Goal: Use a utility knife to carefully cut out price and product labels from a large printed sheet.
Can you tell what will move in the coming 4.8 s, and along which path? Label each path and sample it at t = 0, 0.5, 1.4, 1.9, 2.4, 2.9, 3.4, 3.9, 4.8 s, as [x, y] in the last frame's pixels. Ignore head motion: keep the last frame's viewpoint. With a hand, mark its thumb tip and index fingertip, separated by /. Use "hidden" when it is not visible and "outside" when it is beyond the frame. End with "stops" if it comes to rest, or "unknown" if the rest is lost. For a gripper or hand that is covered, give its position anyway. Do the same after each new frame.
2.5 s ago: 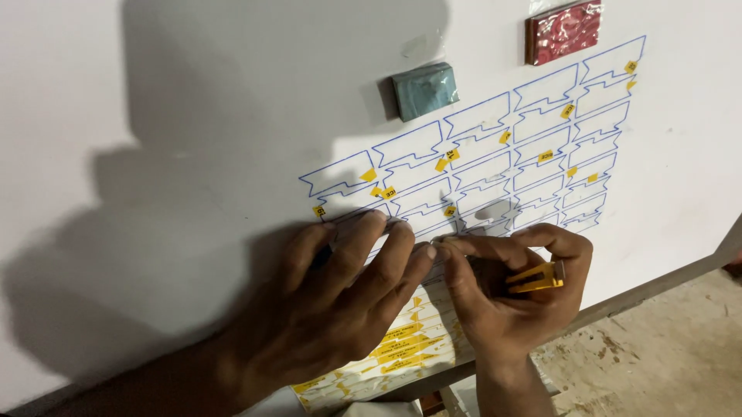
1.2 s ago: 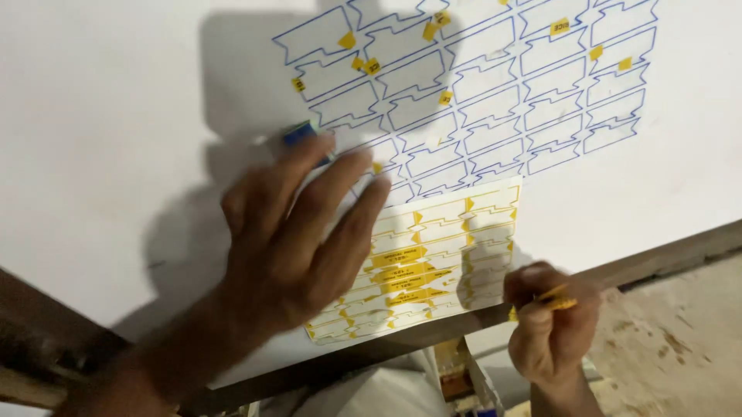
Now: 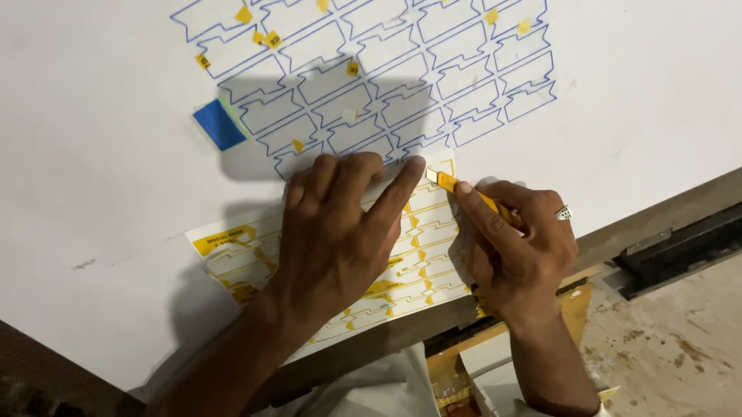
yellow utility knife: [470, 195] [472, 191] [460, 191] [454, 190] [467, 181] [471, 189] [514, 173] [456, 137] [468, 170]
yellow printed label sheet: [348, 261] [348, 261] [348, 261] [348, 261] [348, 261] [348, 261] [348, 261] [348, 261] [347, 281]
small white cut label piece: hidden hidden hidden hidden hidden hidden [457, 173] [389, 130] [386, 124]
left hand: [395, 210]/[415, 163] [402, 213]/[422, 165] [396, 206]/[413, 165] [396, 205]/[418, 165] [400, 203]/[416, 171] [395, 203]/[412, 167] [392, 210]/[405, 163] [329, 159]/[328, 121] [336, 155]/[337, 102]
right hand: [478, 225]/[465, 184] [489, 216]/[472, 180] [484, 211]/[478, 172] [476, 210]/[468, 181] [481, 191]/[485, 163] [456, 190]/[450, 144] [462, 170]/[467, 155] [410, 131]/[400, 116] [408, 167]/[403, 135]

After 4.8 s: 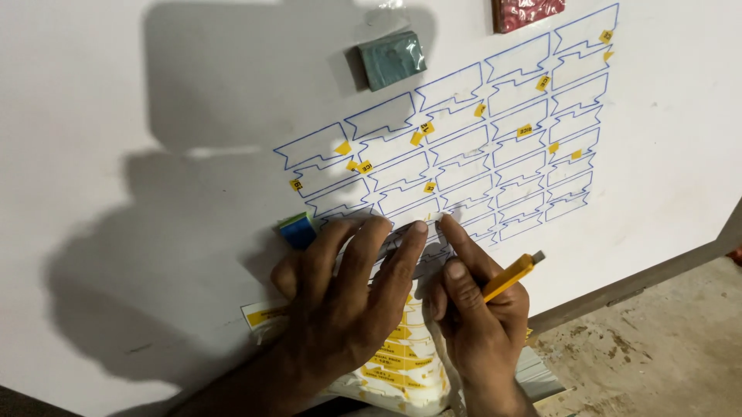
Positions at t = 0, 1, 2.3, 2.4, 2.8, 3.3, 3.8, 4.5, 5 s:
yellow utility knife: [508, 277] [507, 284] [467, 221] [502, 235] [618, 291] [626, 274] [625, 263] [615, 253] [609, 251]
yellow printed label sheet: [377, 342] [385, 324] [385, 324] [385, 324] [385, 324] [385, 324] [385, 324] [385, 324] [416, 312]
left hand: [402, 263]/[414, 226] [405, 256]/[417, 214] [396, 285]/[417, 247] [397, 285]/[420, 251] [416, 287]/[440, 271] [416, 282]/[435, 262] [425, 276]/[436, 260] [369, 379]/[368, 357] [401, 359]/[406, 334]
right hand: [455, 266]/[446, 226] [451, 273]/[448, 224] [430, 215]/[515, 158] [454, 233]/[526, 169] [620, 284]/[617, 265] [619, 285]/[614, 259] [613, 278]/[606, 250] [605, 272]/[590, 250] [599, 275]/[593, 249]

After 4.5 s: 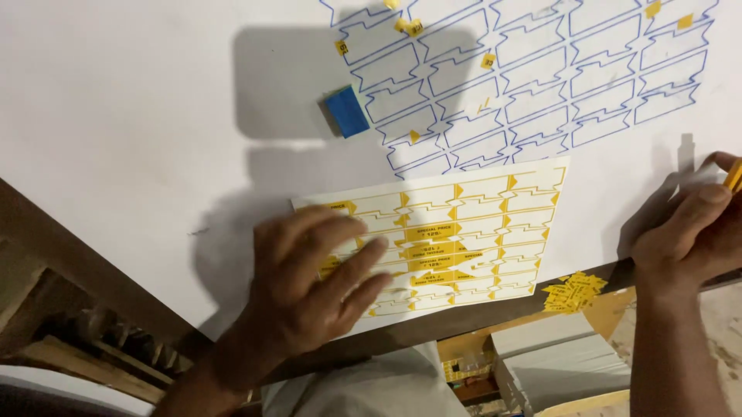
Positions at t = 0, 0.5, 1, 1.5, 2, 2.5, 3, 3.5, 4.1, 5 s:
yellow utility knife: [733, 176] [721, 168] [637, 210] [565, 246] [502, 276] [462, 269] [464, 267] [546, 247] [541, 190] [529, 124]
yellow printed label sheet: [425, 242] [453, 236] [471, 230] [474, 213] [467, 217] [471, 220] [477, 219] [476, 220] [463, 220] [459, 228]
left hand: [386, 275]/[383, 240] [428, 273]/[433, 239] [421, 240]/[434, 227] [417, 236]/[424, 214] [409, 240]/[421, 215] [406, 244]/[422, 220] [408, 248]/[422, 223] [430, 244]/[438, 229] [426, 291]/[446, 275] [454, 66]/[468, 19]
right hand: [715, 198]/[694, 181] [704, 196]/[697, 174] [699, 228]/[695, 203] [671, 284]/[668, 262] [526, 290]/[513, 274] [472, 286]/[460, 260] [467, 275]/[460, 260] [562, 258]/[564, 239] [571, 210]/[564, 174] [536, 168]/[542, 109]

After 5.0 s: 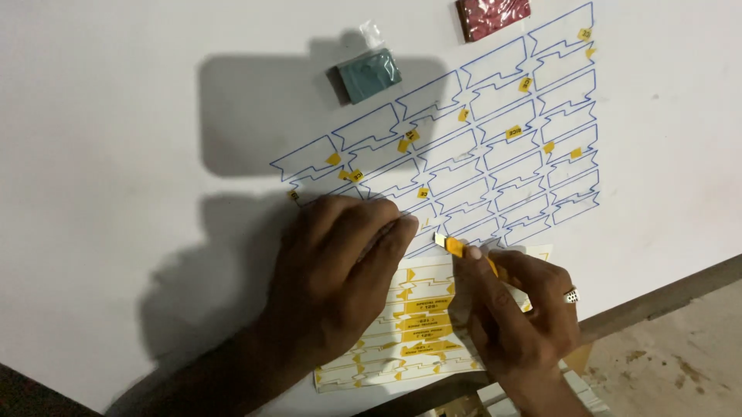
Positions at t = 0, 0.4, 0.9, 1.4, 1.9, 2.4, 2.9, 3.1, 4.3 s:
yellow utility knife: [468, 254] [470, 245] [477, 240] [538, 244] [564, 250] [530, 233] [519, 237] [514, 239] [521, 233]
small white cut label piece: [424, 224] [424, 224] [436, 233] [448, 244] [461, 256] [439, 219] [426, 221] [426, 221] hidden
left hand: [402, 245]/[408, 218] [407, 242]/[415, 214] [428, 247]/[437, 207] [439, 223]/[438, 209] [451, 262]/[452, 246] [385, 250]/[400, 222] [387, 253]/[402, 214] [387, 255]/[405, 213] [400, 254]/[411, 209]
right hand: [479, 285]/[476, 250] [480, 276]/[473, 240] [504, 270]/[500, 234] [538, 249]/[547, 228] [477, 251]/[501, 214] [460, 220]/[514, 170] [444, 221]/[503, 161] [442, 221]/[501, 161] [438, 208]/[498, 150]

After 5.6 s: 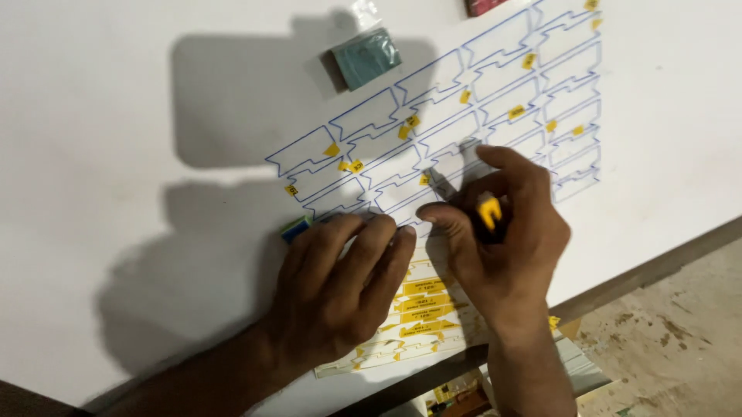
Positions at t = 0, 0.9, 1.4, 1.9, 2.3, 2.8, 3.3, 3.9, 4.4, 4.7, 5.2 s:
yellow utility knife: [489, 213] [547, 229] [521, 228] [505, 237] [492, 223] [461, 254] [453, 321] [458, 321] [446, 331] [436, 326] [429, 325]
yellow printed label sheet: [417, 301] [417, 301] [417, 301] [410, 304] [414, 300] [411, 298] [412, 303] [417, 295] [421, 290] [415, 286] [428, 298]
left hand: [393, 262]/[405, 231] [404, 275]/[432, 241] [392, 349]/[399, 335] [380, 354]/[382, 343] [374, 352]/[373, 342] [367, 356]/[369, 341] [369, 359]/[372, 348] [378, 341]/[378, 328] [384, 335]/[379, 318] [384, 332]/[376, 316] [370, 340]/[386, 316]
right hand: [424, 204]/[487, 154] [528, 246]/[528, 186] [539, 233]/[515, 193] [522, 245]/[502, 220] [500, 236]/[491, 205] [461, 271]/[459, 243] [452, 323]/[464, 304] [462, 320]/[473, 301] [447, 336]/[462, 313] [435, 338]/[449, 320] [439, 341]/[447, 325]

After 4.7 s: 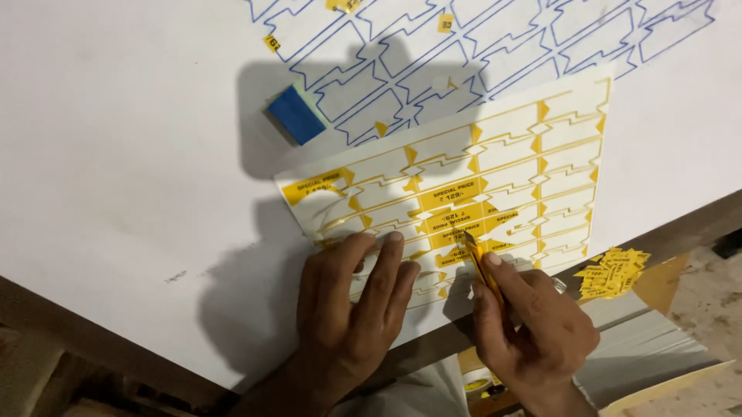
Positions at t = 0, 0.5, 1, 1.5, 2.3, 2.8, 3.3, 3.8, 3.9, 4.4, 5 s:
yellow utility knife: [482, 266] [472, 262] [478, 260] [459, 260] [458, 265] [486, 289] [468, 241] [470, 231] [473, 227] [474, 233] [504, 256]
yellow printed label sheet: [452, 214] [463, 211] [459, 207] [457, 206] [449, 188] [461, 197] [459, 204] [461, 195] [463, 193] [470, 201] [481, 214]
left hand: [411, 266]/[395, 237] [384, 262]/[399, 224] [394, 248]/[413, 215] [395, 252]/[417, 210] [400, 238]/[421, 198] [398, 241]/[424, 202] [401, 249]/[425, 206] [405, 245]/[430, 202] [407, 241]/[430, 200] [419, 238]/[438, 204] [421, 240]/[407, 193]
right hand: [483, 284]/[498, 255] [487, 285]/[495, 259] [494, 293]/[501, 258] [481, 300]/[482, 265] [473, 306]/[471, 275] [503, 309]/[502, 284] [500, 260]/[499, 230] [502, 250]/[502, 218] [503, 246]/[504, 216] [509, 257]/[505, 222] [520, 265]/[528, 236]

